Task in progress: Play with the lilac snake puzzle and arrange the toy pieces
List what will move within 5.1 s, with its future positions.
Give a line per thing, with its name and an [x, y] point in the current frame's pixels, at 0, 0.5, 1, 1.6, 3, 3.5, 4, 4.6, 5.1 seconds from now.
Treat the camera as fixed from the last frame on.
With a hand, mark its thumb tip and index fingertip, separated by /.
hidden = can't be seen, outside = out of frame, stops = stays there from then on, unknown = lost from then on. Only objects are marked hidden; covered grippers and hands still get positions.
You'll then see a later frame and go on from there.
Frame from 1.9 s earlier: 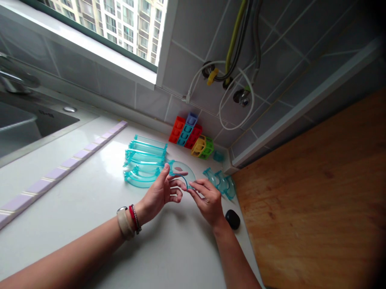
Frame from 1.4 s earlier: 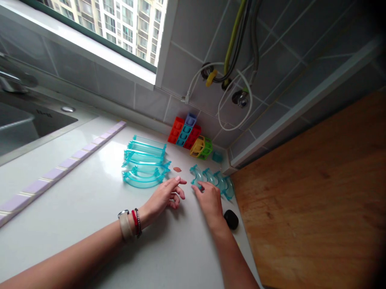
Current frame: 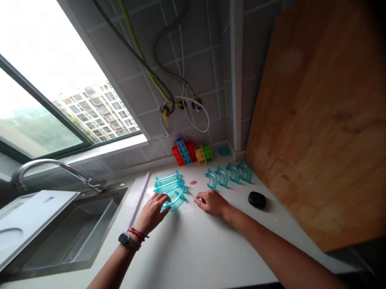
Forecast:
curved teal track piece: [174, 197] [188, 198] [191, 208] [191, 192] [201, 180] stops
curved teal track piece: [175, 204] [182, 206] [178, 219] [175, 229] stops
long teal track piece: hidden hidden hidden hidden hidden hidden hidden [164, 196] [191, 194]
left hand: [171, 207]/[172, 203] [186, 200]/[180, 207] [186, 209]/[185, 214] [182, 233]/[175, 231] [204, 179]/[201, 175] [174, 187]/[174, 184] [169, 188]/[170, 191] [163, 191]/[160, 192] [191, 192]/[183, 192]
right hand: [196, 201]/[195, 203] [188, 208]/[188, 210] [193, 206]/[192, 214] [195, 194]/[194, 192] [200, 201]/[194, 206] [200, 205]/[194, 210] [200, 205]/[193, 210] [199, 206]/[194, 210] [191, 196]/[194, 202]

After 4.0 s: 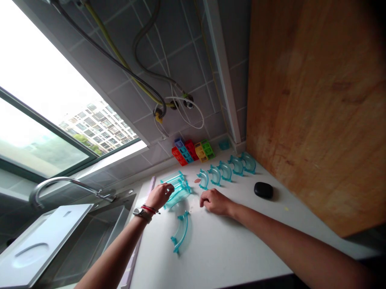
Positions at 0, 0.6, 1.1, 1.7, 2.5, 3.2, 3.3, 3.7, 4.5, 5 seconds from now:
curved teal track piece: [182, 232] [182, 232] [182, 232] [182, 232] [182, 232] [190, 185] [191, 182] [194, 181] [196, 183] [196, 183]
long teal track piece: hidden [169, 198] [194, 193] [202, 196] [210, 234] [217, 233] [217, 233] [217, 233] [200, 225] [190, 231]
long teal track piece: hidden hidden hidden [167, 203] [161, 230] [158, 238] stops
left hand: [173, 190]/[175, 192] [167, 194]/[164, 195] [193, 191]/[186, 192] [168, 201]/[166, 199] [165, 238]/[167, 227] [194, 196]/[192, 192] [196, 191]/[194, 189] [201, 191]/[198, 192] [182, 207]/[185, 204] [175, 205]/[180, 203]
right hand: [206, 203]/[200, 209] [205, 204]/[200, 209] [194, 196]/[198, 201] [199, 195]/[205, 199] [211, 238]/[203, 224] [221, 242]/[223, 224] [221, 242]/[223, 224] [221, 242]/[222, 224] [201, 229]/[207, 218] [198, 253]/[194, 234]

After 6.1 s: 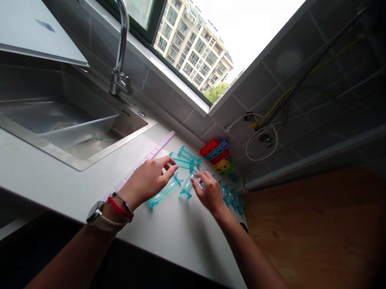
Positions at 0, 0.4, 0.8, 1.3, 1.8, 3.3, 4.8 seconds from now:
long teal track piece: [189, 184] [188, 182] [188, 182] [188, 180] [197, 172] [197, 175] [197, 175]
long teal track piece: [189, 157] [187, 155] [179, 155] [180, 155] [180, 155] [205, 149] [191, 172]
long teal track piece: [182, 162] [182, 162] [179, 163] [177, 164] [177, 164] [178, 162] [172, 164]
left hand: [178, 168]/[176, 168] [178, 193]/[178, 182] [178, 176]/[180, 170] [175, 176]/[176, 167] [174, 174]/[175, 167] [174, 169]/[176, 161] [176, 178]/[176, 174]
right hand: [192, 179]/[193, 176] [194, 158]/[190, 154] [186, 156]/[181, 154] [189, 198]/[186, 190] [195, 181]/[195, 180] [208, 155]/[205, 154] [194, 176]/[191, 167]

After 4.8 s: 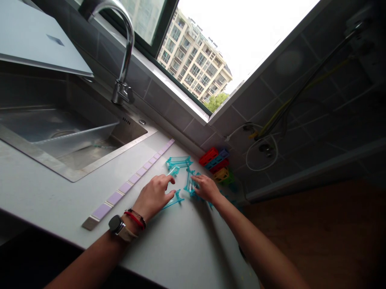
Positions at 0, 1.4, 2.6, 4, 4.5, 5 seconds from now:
long teal track piece: [169, 202] [169, 202] [164, 212] [172, 207] [185, 185] [192, 184]
long teal track piece: [190, 182] [187, 180] [183, 180] hidden [211, 242] [211, 242]
long teal track piece: [171, 174] [168, 173] [164, 180] [158, 181] stops
left hand: [174, 190]/[174, 186] [168, 187]/[170, 187] [166, 195]/[165, 190] [172, 199]/[163, 207] [173, 199]/[165, 203] [173, 199]/[166, 202]
right hand: [193, 187]/[190, 177] [194, 178]/[192, 173] [181, 182]/[180, 175] [161, 239]/[169, 216] [178, 197]/[187, 194] [185, 194]/[193, 191]

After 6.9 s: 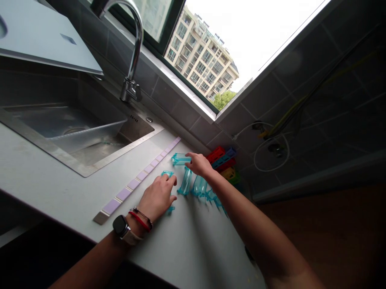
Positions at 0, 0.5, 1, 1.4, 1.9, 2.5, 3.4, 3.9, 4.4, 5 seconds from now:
long teal track piece: [186, 181] [186, 181] [186, 181] [186, 181] [186, 181] [195, 178] [221, 190] stops
long teal track piece: [168, 177] [170, 180] [180, 176] [185, 170] [187, 177] [201, 179] [203, 176] [187, 170] [207, 182] [207, 182]
long teal track piece: [183, 160] [192, 154] [224, 213] [228, 216] [220, 224] [214, 224] [226, 231] [222, 232] [219, 234] [207, 219]
left hand: [175, 197]/[175, 187] [172, 191]/[174, 185] [174, 185]/[174, 176] [175, 170]/[179, 162] [185, 170]/[181, 164] [193, 188]/[194, 178] [189, 181]/[180, 173] [179, 165]/[177, 159] [198, 176]/[190, 172] [210, 237]/[200, 225]
right hand: [187, 164]/[186, 158] [199, 159]/[195, 158] [225, 222]/[225, 217] [234, 217]/[223, 215] [227, 225]/[217, 221] [224, 224]/[214, 222] [236, 220]/[232, 226] [233, 221]/[229, 227] [231, 221]/[227, 227] [232, 232]/[217, 227]

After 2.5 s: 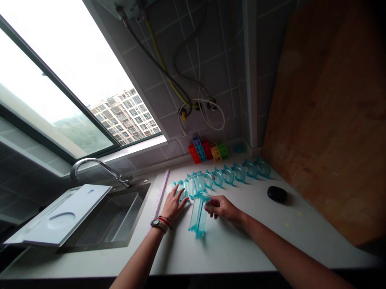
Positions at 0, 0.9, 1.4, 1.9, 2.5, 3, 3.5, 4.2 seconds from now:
long teal track piece: [178, 191] [162, 196] [174, 191] stops
long teal track piece: [198, 214] [211, 211] [210, 214] [211, 216] [197, 213] [161, 195] [169, 192] [170, 190]
left hand: [187, 197]/[186, 189] [163, 204]/[163, 202] [173, 190]/[170, 188] [176, 191]/[176, 190] [201, 225]/[200, 220] [159, 193]/[157, 192] [165, 194]/[161, 190] [168, 186]/[164, 180]
right hand: [204, 208]/[206, 210] [211, 197]/[218, 201] [210, 200]/[217, 204] [208, 201]/[215, 205] [204, 211]/[202, 214] stops

